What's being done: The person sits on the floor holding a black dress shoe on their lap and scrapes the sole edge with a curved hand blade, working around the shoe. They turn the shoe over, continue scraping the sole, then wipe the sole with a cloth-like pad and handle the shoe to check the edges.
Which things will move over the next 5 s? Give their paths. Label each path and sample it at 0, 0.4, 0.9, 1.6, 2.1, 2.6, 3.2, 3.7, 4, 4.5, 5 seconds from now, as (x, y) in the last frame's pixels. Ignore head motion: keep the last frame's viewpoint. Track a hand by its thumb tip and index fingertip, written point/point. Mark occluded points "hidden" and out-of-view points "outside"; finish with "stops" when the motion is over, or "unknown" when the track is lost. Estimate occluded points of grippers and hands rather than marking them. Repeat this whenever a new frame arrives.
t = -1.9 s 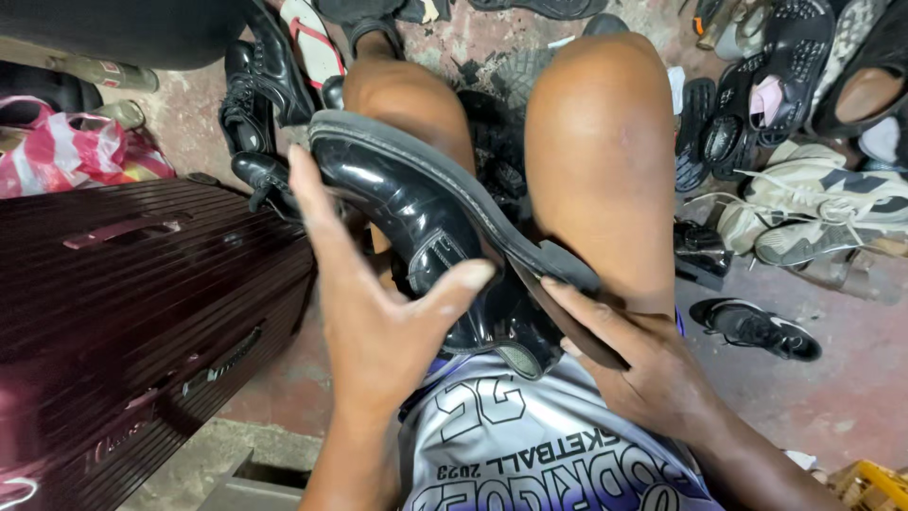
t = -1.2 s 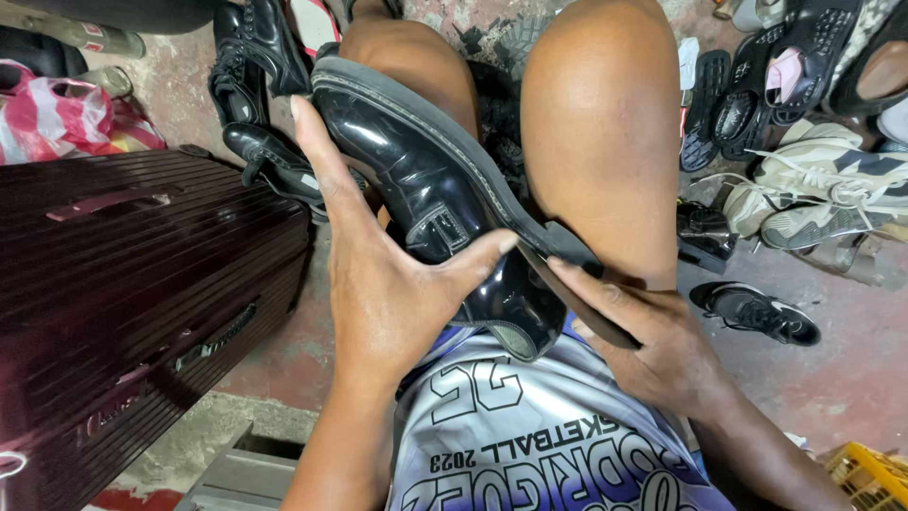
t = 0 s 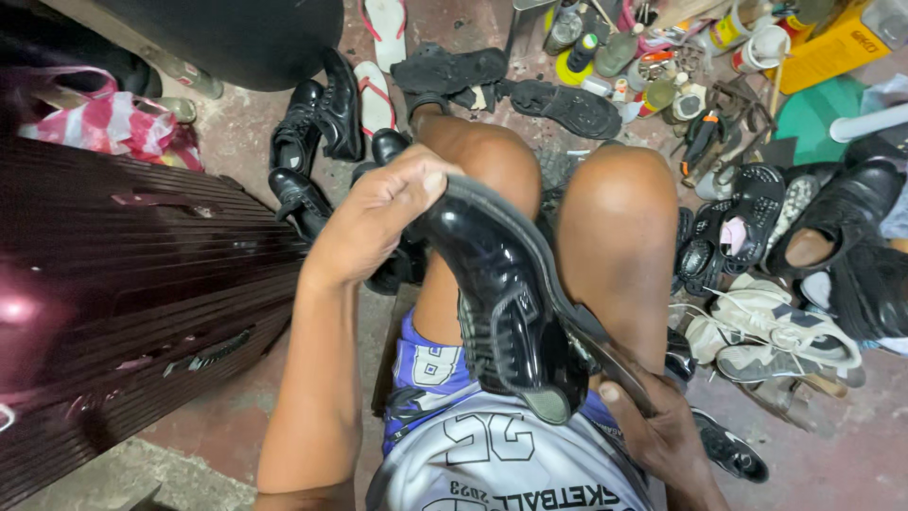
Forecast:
glossy black lace-up dress shoe: (508, 298) (488, 356) (482, 364) (483, 367) (493, 358) (502, 294) (468, 277) (458, 318) (496, 361) (519, 375) (533, 220)
curved metal cobbler's blade: (617, 373) (622, 408) (743, 376) (579, 325) (607, 344) (786, 329) (621, 257) (709, 317) (634, 250) (679, 244) (720, 294)
left hand: (437, 184)/(464, 184) (414, 254)/(439, 264) (387, 257)/(444, 270) (392, 304)/(438, 289) (421, 268)/(448, 289) (422, 256)/(433, 222) (431, 315)/(425, 257) (350, 263)/(406, 243) (455, 278)/(488, 274) (496, 297)/(507, 281) (474, 206)/(452, 178)
right hand: (606, 388)/(600, 354) (611, 435)/(602, 387) (726, 441)/(692, 399) (505, 381)/(568, 353) (523, 394)/(590, 382) (675, 379)/(685, 352) (496, 309)/(559, 303) (571, 372)/(623, 375) (551, 313)/(593, 293) (605, 301)/(619, 295) (708, 336)/(621, 333)

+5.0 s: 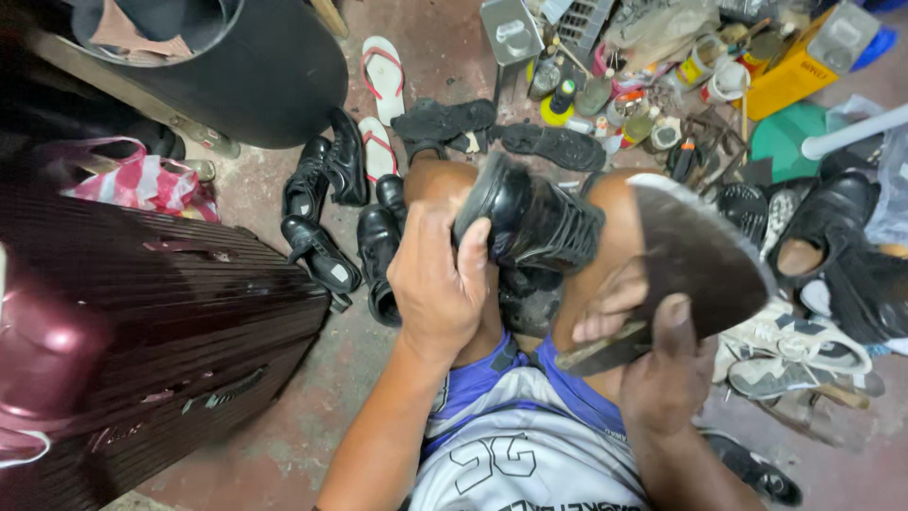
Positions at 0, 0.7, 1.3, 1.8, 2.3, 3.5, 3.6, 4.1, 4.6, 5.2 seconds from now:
glossy black lace-up dress shoe: (533, 220) (536, 257) (539, 279) (535, 269) (542, 272) (527, 301) (523, 298) (535, 273) (538, 282) (534, 286)
curved metal cobbler's blade: (692, 270) (590, 351) (585, 367) (586, 362) (584, 370) (565, 413) (561, 406) (556, 401) (568, 416) (547, 433)
left hand: (485, 212)/(465, 192) (484, 301)/(468, 265) (493, 326)/(455, 262) (472, 220)/(514, 222) (471, 229)/(517, 239) (467, 275)/(503, 288) (464, 274)/(501, 287) (481, 265)/(508, 258) (491, 287)/(513, 288) (485, 303)/(509, 299)
right hand: (687, 304)/(618, 314) (592, 373)/(549, 365) (588, 386)/(542, 388) (585, 384)/(543, 378) (582, 400)/(531, 398) (551, 428)/(512, 427) (552, 432)/(513, 426) (544, 400)/(529, 367) (556, 425)/(560, 446) (552, 437)/(538, 400)

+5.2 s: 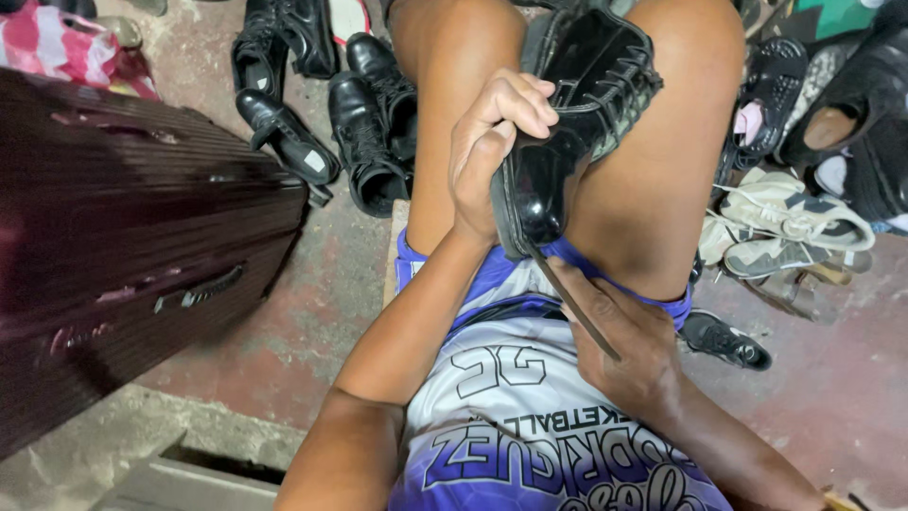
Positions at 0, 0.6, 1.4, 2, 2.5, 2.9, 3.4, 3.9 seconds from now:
glossy black lace-up dress shoe: (572, 121) (578, 118) (564, 126) (560, 131) (550, 131) stops
curved metal cobbler's blade: (572, 301) (605, 290) (601, 312) (597, 296) (589, 290) (559, 297) (594, 290) (580, 293)
left hand: (507, 145)/(535, 143) (509, 139)/(521, 130) (473, 161)/(560, 173) (504, 125)/(571, 145) (504, 130)/(560, 147) (501, 134)/(558, 149) (503, 135)/(561, 151) (502, 138)/(551, 149)
right hand: (574, 306)/(564, 266) (597, 306)/(593, 339) (590, 315)/(577, 274) (588, 304)/(573, 266) (581, 294)/(565, 249) (591, 327)/(557, 249) (594, 315)/(592, 315) (582, 304)/(565, 248)

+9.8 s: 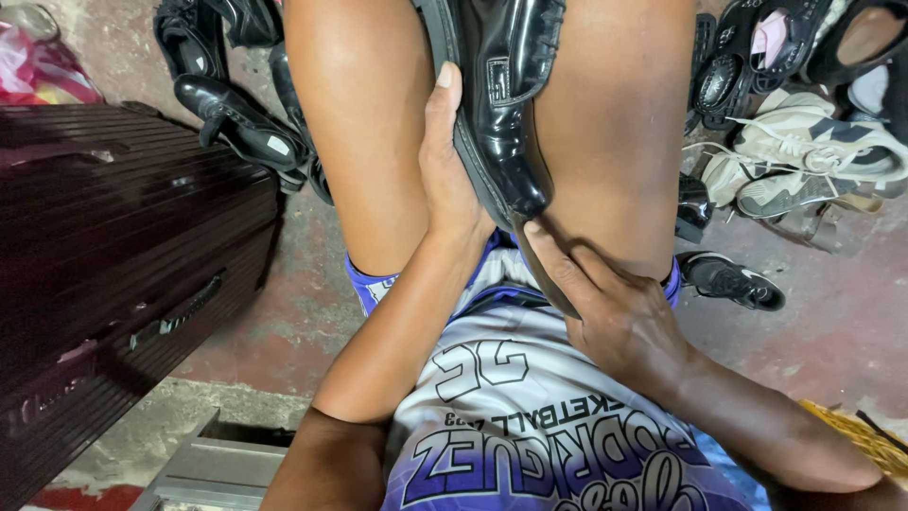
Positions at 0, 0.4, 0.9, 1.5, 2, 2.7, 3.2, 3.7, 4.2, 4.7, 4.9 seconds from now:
glossy black lace-up dress shoe: (499, 82) (489, 77) (490, 52) (477, 79) (495, 81) (484, 59) (497, 73) (503, 73) (499, 65) (491, 80) (492, 82)
curved metal cobbler's blade: (545, 278) (579, 268) (556, 233) (539, 265) (573, 252) (554, 265) (578, 271) (583, 249) (525, 252) (563, 274) (582, 269)
left hand: (444, 76)/(495, 72) (430, 66)/(485, 49) (432, 49)/(485, 39) (360, 62)/(401, 25) (379, 63)/(407, 13) (430, 49)/(483, 24) (429, 39)/(486, 12) (400, 46)/(452, 12) (384, 49)/(430, 8) (414, 50)/(460, 18) (417, 52)/(467, 22)
right hand: (571, 299)/(538, 222) (562, 275)/(547, 223) (542, 247)/(531, 190) (583, 295)/(531, 220) (558, 264)/(541, 208) (569, 285)/(536, 211) (567, 277)/(549, 216) (571, 263)/(555, 208) (564, 277)/(529, 200) (572, 279)/(541, 220) (574, 284)/(553, 223)

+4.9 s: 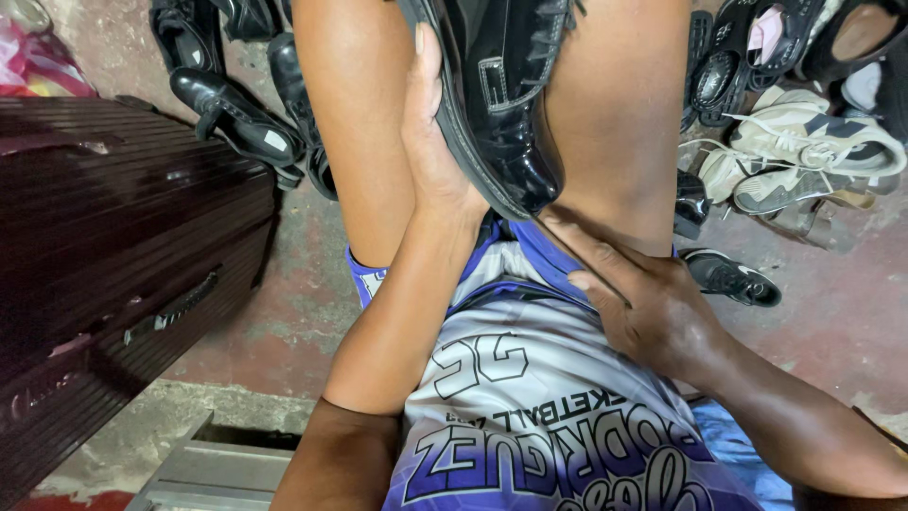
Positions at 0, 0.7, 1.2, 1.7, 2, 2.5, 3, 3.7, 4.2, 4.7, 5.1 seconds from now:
glossy black lace-up dress shoe: (494, 75) (499, 63) (506, 68) (501, 75) (504, 67) (506, 59) (484, 57) outside outside outside outside
curved metal cobbler's blade: (583, 263) (572, 241) (535, 256) (577, 252) (573, 240) (528, 248) (581, 291) (662, 84) outside outside outside
left hand: (419, 45)/(470, 14) (425, 28)/(478, 4) (400, 38)/(450, 7) (422, 40)/(479, 14) (431, 34)/(486, 10) (432, 34)/(491, 16) (380, 39)/(441, 1) outside outside outside outside
right hand: (576, 277)/(555, 217) (556, 246)/(544, 197) (574, 286)/(528, 201) (564, 262)/(550, 206) (558, 251)/(546, 198) (564, 275)/(523, 195) (599, 304)/(567, 246) (693, 129)/(629, 68) outside outside outside

